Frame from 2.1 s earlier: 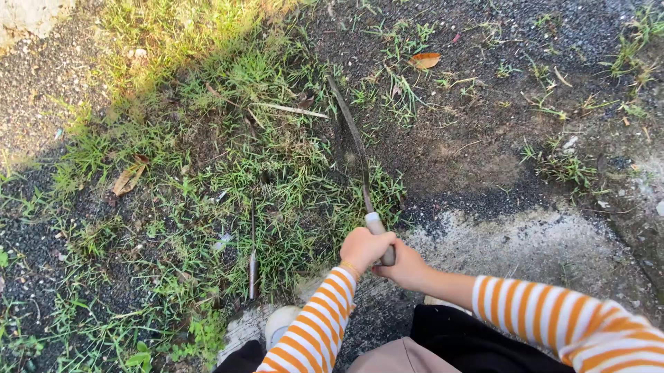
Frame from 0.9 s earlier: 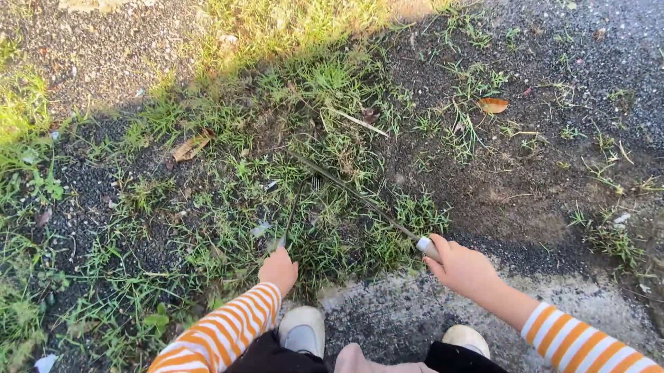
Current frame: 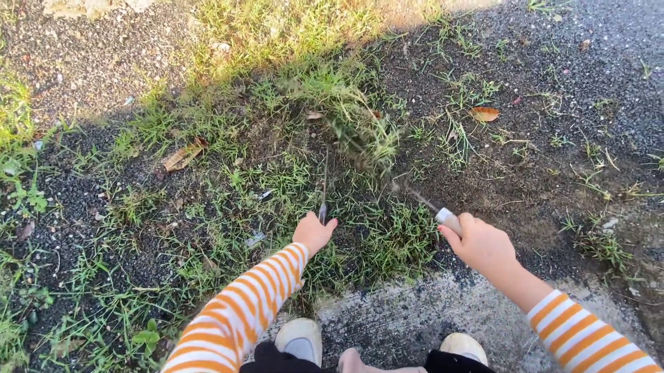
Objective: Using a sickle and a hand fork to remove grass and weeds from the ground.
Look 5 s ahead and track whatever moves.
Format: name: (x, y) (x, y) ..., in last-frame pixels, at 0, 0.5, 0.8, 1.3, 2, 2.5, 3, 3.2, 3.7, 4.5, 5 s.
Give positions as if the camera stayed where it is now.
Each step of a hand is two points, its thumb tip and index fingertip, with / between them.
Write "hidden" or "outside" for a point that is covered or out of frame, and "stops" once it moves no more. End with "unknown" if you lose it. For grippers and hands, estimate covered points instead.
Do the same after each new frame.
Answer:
curved sickle with wooden handle: (399, 182) (383, 192) (404, 178) (502, 136) (469, 121) (383, 194) (449, 167) (480, 144) (390, 202) (393, 197) (416, 170)
metal hand fork: (326, 184) (324, 190) (295, 193) (288, 194) (284, 197) (285, 186) (285, 189) (279, 190) (278, 189) (269, 156) (268, 154)
clump of grass and weeds: (358, 130) (361, 130) (360, 131) (479, 78) (434, 54) (486, 58) stops
left hand: (335, 222)/(319, 226) (332, 229)/(317, 227) (308, 230)/(304, 236) (301, 235)/(304, 241) (302, 241)/(300, 243) (303, 235)/(301, 236) (300, 236)/(296, 234) (297, 236)/(296, 238) (297, 236)/(295, 237) (293, 207)/(294, 207) (292, 216)/(293, 219)
right hand: (444, 231)/(465, 227) (428, 236)/(445, 229) (440, 218)/(463, 216) (516, 184)/(534, 197) (486, 162)/(505, 173) (432, 239)/(449, 236) (471, 211)/(496, 216) (495, 191)/(514, 200) (433, 277)/(441, 269) (423, 259)/(435, 266) (444, 229)/(460, 240)

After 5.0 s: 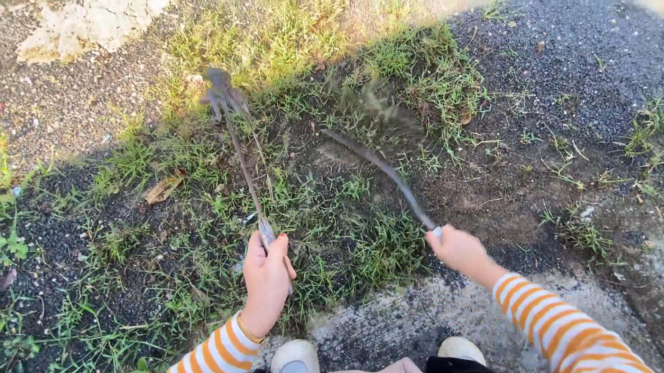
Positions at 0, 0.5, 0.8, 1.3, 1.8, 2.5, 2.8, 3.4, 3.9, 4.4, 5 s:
curved sickle with wooden handle: (397, 179) (417, 160) (371, 184) (421, 151) (407, 157) (416, 163) (306, 249) (416, 159) (304, 222) (367, 162) (366, 163)
metal hand fork: (249, 181) (256, 178) (269, 181) (269, 179) (271, 181) (277, 184) (285, 178) (260, 186) (271, 173) (255, 179) (250, 190)
left hand: (280, 239)/(281, 242) (286, 243)/(287, 243) (296, 242)/(297, 243) (298, 243)/(298, 241) (297, 246)/(297, 248) (303, 252)/(302, 253) (309, 245)/(307, 248) (287, 244)/(288, 247) (303, 242)/(302, 241) (288, 241)/(288, 244) (282, 248)/(283, 248)
right hand: (431, 235)/(448, 243) (442, 212)/(458, 223) (404, 247)/(419, 252) (421, 211)/(426, 229) (435, 210)/(440, 209) (443, 216)/(458, 217) (365, 280)/(383, 272) (428, 228)/(442, 225) (362, 258)/(378, 265) (396, 216)/(413, 224) (391, 217)/(396, 234)

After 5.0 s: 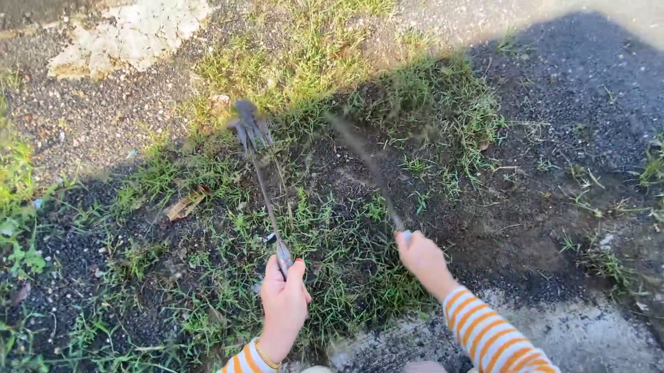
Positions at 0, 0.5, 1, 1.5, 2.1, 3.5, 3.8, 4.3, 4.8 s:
curved sickle with wooden handle: (379, 180) (422, 152) (413, 164) (291, 196) (267, 215) (274, 190) (324, 159) (245, 217) (260, 206)
metal hand fork: (268, 204) (269, 196) (274, 195) (287, 201) (283, 197) (231, 215) (235, 210) (250, 204) (249, 209)
left hand: (297, 264)/(298, 264) (297, 262)/(297, 264) (300, 265)/(297, 267) (312, 269)/(312, 270) (311, 265)/(311, 266) (271, 270)/(271, 273) (274, 267)/(275, 270) (287, 267)/(287, 267) (287, 270)/(286, 272)
right hand: (403, 234)/(407, 252) (430, 207)/(440, 223) (428, 208)/(431, 209) (345, 238)/(364, 237) (319, 249)/(339, 243) (314, 229)/(329, 232) (362, 204)/(363, 202) (309, 241)/(328, 235) (309, 244)/(329, 241)

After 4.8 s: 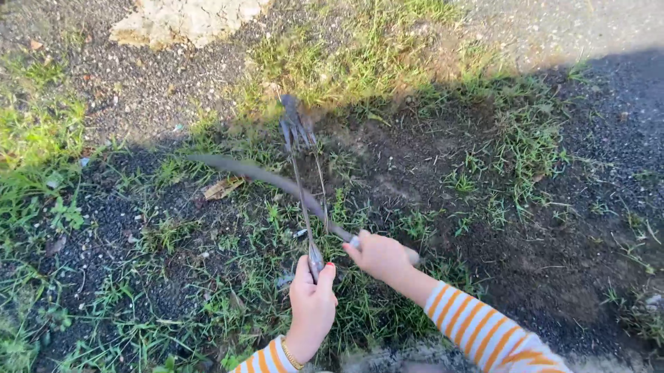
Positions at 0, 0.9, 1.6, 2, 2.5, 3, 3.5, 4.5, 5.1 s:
curved sickle with wooden handle: (307, 198) (347, 181) (310, 193) (455, 139) (323, 168) (283, 192) (348, 174) (370, 163) (254, 192)
metal hand fork: (303, 200) (297, 195) (299, 196) (271, 198) (306, 190) (303, 188) (280, 206) (297, 206) (312, 199)
left hand: (328, 268)/(326, 269) (325, 268)/(324, 268) (326, 269)/(324, 272) (304, 264)/(305, 266) (332, 266)/(331, 269) (330, 262)/(328, 266) (310, 266)/(310, 267) (320, 275)/(320, 276) (335, 274)/(333, 276)
right hand: (348, 246)/(367, 247) (375, 243)/(384, 242) (352, 243)/(369, 243) (443, 181)/(451, 196) (376, 209)/(386, 209) (341, 239)/(361, 235) (380, 221)/(398, 231) (399, 197)/(413, 205) (327, 244)/(351, 236)

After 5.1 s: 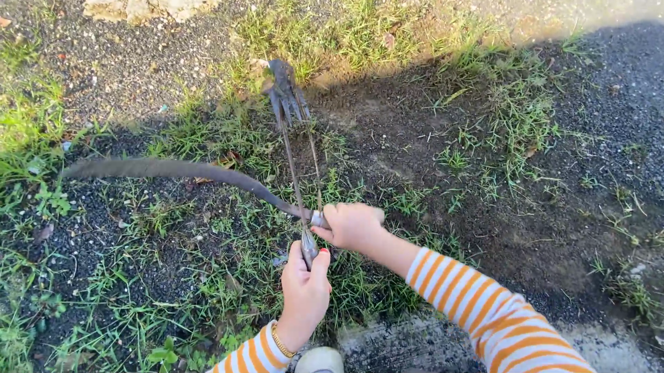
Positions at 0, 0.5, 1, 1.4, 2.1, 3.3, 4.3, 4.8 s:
curved sickle with wooden handle: (237, 178) (336, 151) (394, 131) (422, 125) (430, 186) (442, 157) (412, 170) (370, 193)
metal hand fork: (296, 181) (272, 186) (274, 189) (276, 182) (272, 190) (241, 192) (281, 190) (274, 190)
left hand: (323, 255)/(321, 257) (307, 253)/(306, 256) (305, 249)/(306, 248) (306, 251)/(304, 254) (298, 245)/(296, 253) (277, 250)/(277, 254) (307, 251)/(304, 258) (300, 251)/(299, 255)
right hand: (314, 227)/(338, 218) (369, 197)/(386, 202) (412, 178)/(426, 186) (431, 166)/(439, 184) (429, 273)/(440, 264) (422, 214)/(431, 229) (419, 232)/(427, 245) (391, 245)/(409, 250)

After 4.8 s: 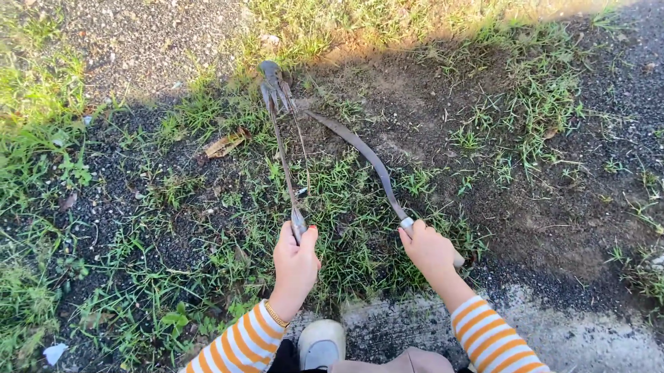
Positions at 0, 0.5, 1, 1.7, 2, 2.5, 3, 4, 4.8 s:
curved sickle with wooden handle: (384, 176) (384, 171) (445, 140) (462, 146) (463, 162) (414, 198) (438, 218) (518, 179) (473, 227)
metal hand fork: (286, 171) (281, 169) (281, 171) (286, 177) (317, 192) (309, 185) (306, 180) (314, 194) (335, 124)
left hand: (311, 231)/(310, 235) (308, 229)/(307, 237) (309, 231)/(307, 237) (309, 233)/(307, 237) (325, 243)/(320, 248) (319, 237)/(315, 243) (316, 234)/(314, 241) (321, 244)/(318, 251) (318, 169)/(305, 167)
right hand: (404, 229)/(421, 234) (401, 225)/(421, 229) (441, 200)/(456, 214) (461, 191)/(462, 209) (460, 223)/(472, 235) (446, 276)/(461, 278) (475, 277)/(489, 293) (556, 249)/(569, 270) (488, 314)/(504, 313)

